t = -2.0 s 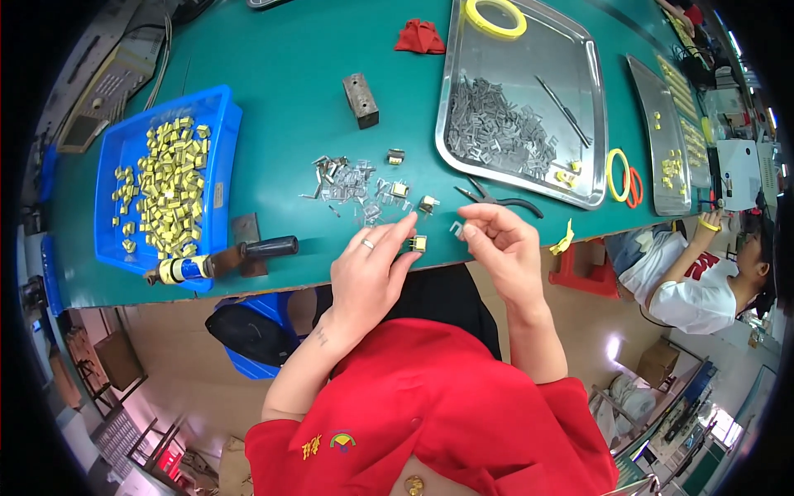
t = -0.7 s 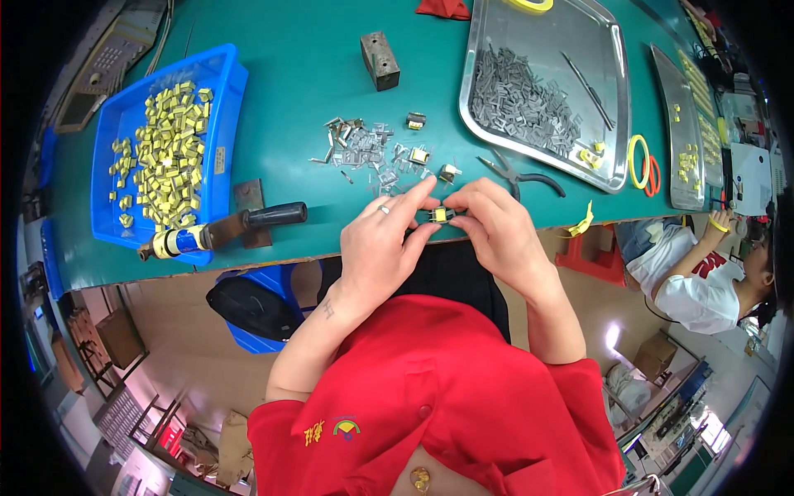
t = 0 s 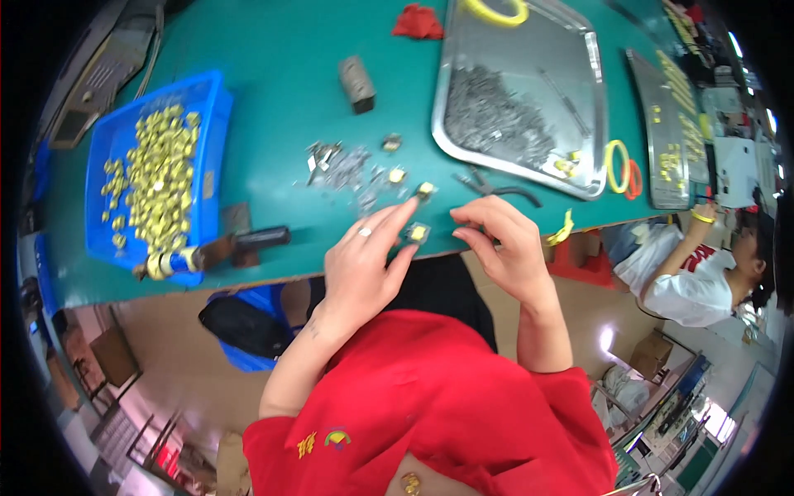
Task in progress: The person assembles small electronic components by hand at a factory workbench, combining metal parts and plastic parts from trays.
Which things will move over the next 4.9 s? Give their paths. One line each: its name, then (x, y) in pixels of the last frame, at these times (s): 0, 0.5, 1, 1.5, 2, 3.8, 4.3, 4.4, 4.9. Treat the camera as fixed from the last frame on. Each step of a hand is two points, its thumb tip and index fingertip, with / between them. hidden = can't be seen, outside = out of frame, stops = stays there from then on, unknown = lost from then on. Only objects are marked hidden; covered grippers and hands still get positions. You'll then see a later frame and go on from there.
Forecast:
small yellow-taped transformer: (418, 233) (406, 243) (404, 246) (412, 238) (414, 237) hidden (415, 242) (416, 241) (407, 246)
E-shaped metal lamination: hidden hidden hidden (457, 224) (418, 258) (427, 238) hidden hidden hidden
left hand: (414, 252)/(407, 201) (402, 252)/(405, 209) (404, 259)/(406, 215) (416, 250)/(412, 209) (414, 266)/(410, 226) unknown
right hand: (459, 231)/(458, 214) (535, 156)/(537, 144) (530, 146)/(531, 137) (462, 224)/(459, 221) (430, 270)/(427, 251) (433, 245)/(426, 226) (431, 249)/(425, 224) (432, 249)/(429, 221) (426, 248)/(427, 234)

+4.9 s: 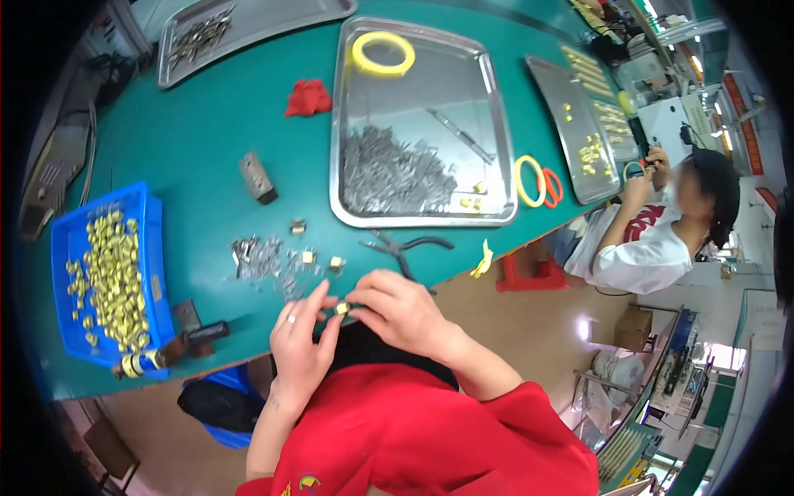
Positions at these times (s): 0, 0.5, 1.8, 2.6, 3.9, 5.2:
E-shaped metal lamination: hidden hidden (362, 331) (359, 301) stops
left hand: (335, 315)/(326, 282) (343, 312)/(328, 283) (356, 341)/(357, 333) (336, 308)/(343, 290) (339, 307)/(341, 288) (343, 309)/(339, 294)
right hand: (361, 307)/(358, 294) (457, 198)/(464, 189) (367, 339)/(364, 323) (366, 305)/(362, 288) (364, 304)/(357, 288) (370, 298)/(358, 283)

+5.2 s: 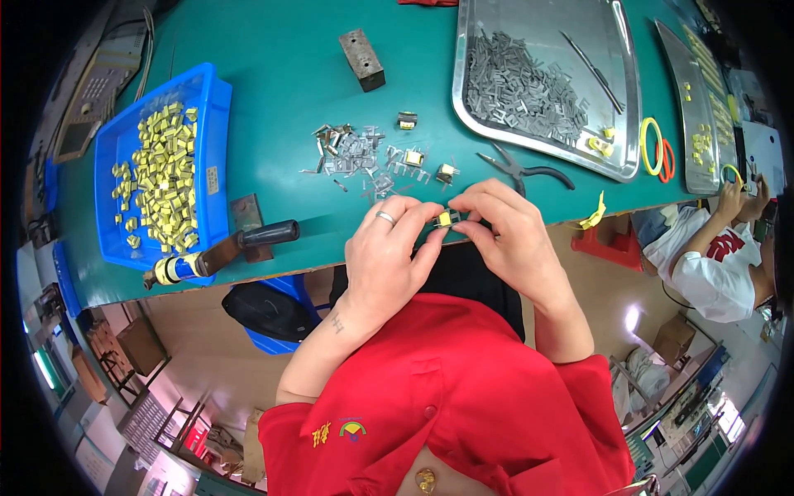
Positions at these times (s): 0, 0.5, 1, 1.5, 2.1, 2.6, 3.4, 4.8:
E-shaped metal lamination: (455, 217) (457, 218) (462, 234) (458, 216) (458, 217) (457, 218) (457, 219) (471, 199)
left hand: (433, 230)/(433, 212) (432, 230)/(432, 213) (433, 234)/(434, 201) (436, 232)/(437, 189) (437, 232)/(435, 186) (437, 232)/(441, 188) (437, 231)/(439, 198) (435, 226)/(432, 199)
right hand: (467, 224)/(459, 204) (468, 222)/(456, 206) (467, 246)/(464, 225) (469, 221)/(460, 202) (472, 220)/(457, 205) (470, 222)/(456, 208) (469, 222)/(456, 207) (479, 211)/(483, 190)

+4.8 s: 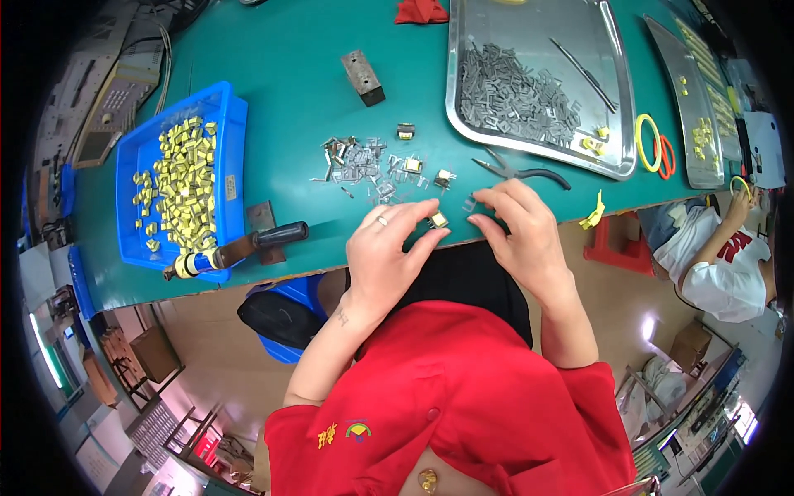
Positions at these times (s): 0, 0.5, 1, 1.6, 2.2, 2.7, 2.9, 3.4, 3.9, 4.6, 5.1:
small yellow-taped transformer: (438, 221) (436, 221) (414, 222) (410, 220) (419, 221) stops
E-shaped metal lamination: (470, 205) hidden hidden hidden (473, 205) (455, 229) (447, 240) (456, 230) (466, 220) (443, 215) (443, 216)
left hand: (436, 231)/(432, 205) (429, 241)/(427, 198) (387, 253)/(373, 219) (407, 246)/(398, 209) (407, 244)/(405, 211) (423, 240)/(421, 209) (432, 248)/(428, 213) (439, 246)/(437, 212) (426, 228)/(413, 183) (427, 231)/(413, 174) (426, 232)/(412, 175)
right hand: (479, 216)/(480, 195) (450, 232)/(448, 209) (454, 228)/(455, 211) (448, 228)/(443, 206) (477, 213)/(483, 199) (475, 201)/(483, 195) (457, 238)/(458, 231) (450, 249)/(452, 237) (466, 229)/(462, 211) (451, 218)/(443, 202) (451, 222)/(442, 205)

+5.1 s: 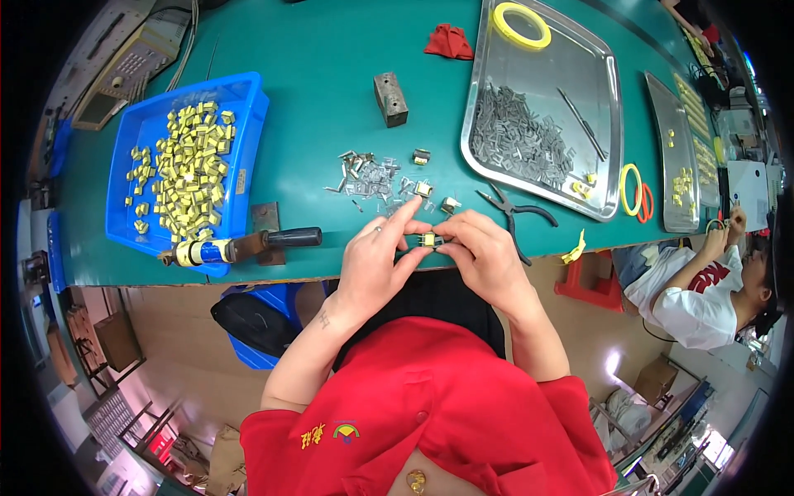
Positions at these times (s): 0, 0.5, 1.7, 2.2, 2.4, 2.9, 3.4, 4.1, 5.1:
small yellow-taped transformer: (428, 239) (427, 240) (432, 251) (443, 274) (445, 278) (450, 278) (436, 259) (441, 295) (448, 295)
E-shaped metal lamination: (440, 239) (438, 240) (447, 267) (449, 305) (449, 310) (452, 308) (462, 229) stops
left hand: (422, 252)/(418, 198) (420, 252)/(417, 198) (416, 260)/(411, 213) (405, 270)/(404, 232) (405, 272)/(404, 237) (412, 277)/(409, 238) (411, 265)/(409, 224) (434, 291)/(448, 258) (436, 290)/(433, 258)
right hand: (446, 246)/(441, 229) (445, 245)/(441, 229) (446, 278)/(443, 251) (444, 315)/(449, 291) (444, 320)/(450, 296) (446, 317)/(452, 295) (463, 239)/(464, 219) (449, 279)/(438, 255) (452, 286)/(456, 267)

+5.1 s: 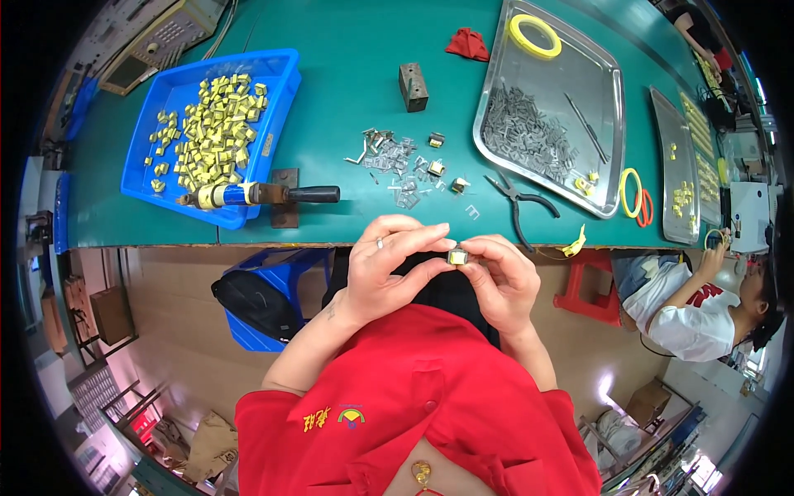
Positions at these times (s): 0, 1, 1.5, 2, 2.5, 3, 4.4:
small yellow-taped transformer: (458, 257) (455, 259) (448, 241) (455, 242) (456, 244) (465, 251) (455, 250)
left hand: (443, 264)/(444, 227) (444, 264)/(446, 220) (435, 248)/(436, 209) (443, 254)/(451, 231) (444, 253)/(454, 230) (445, 256)/(453, 227) (442, 250)/(455, 232)
right hand: (458, 262)/(464, 243) (455, 259)/(461, 244) (452, 254)/(451, 231) (465, 252)/(457, 237) (464, 254)/(456, 244) (464, 261)/(475, 245) (455, 266)/(462, 250)

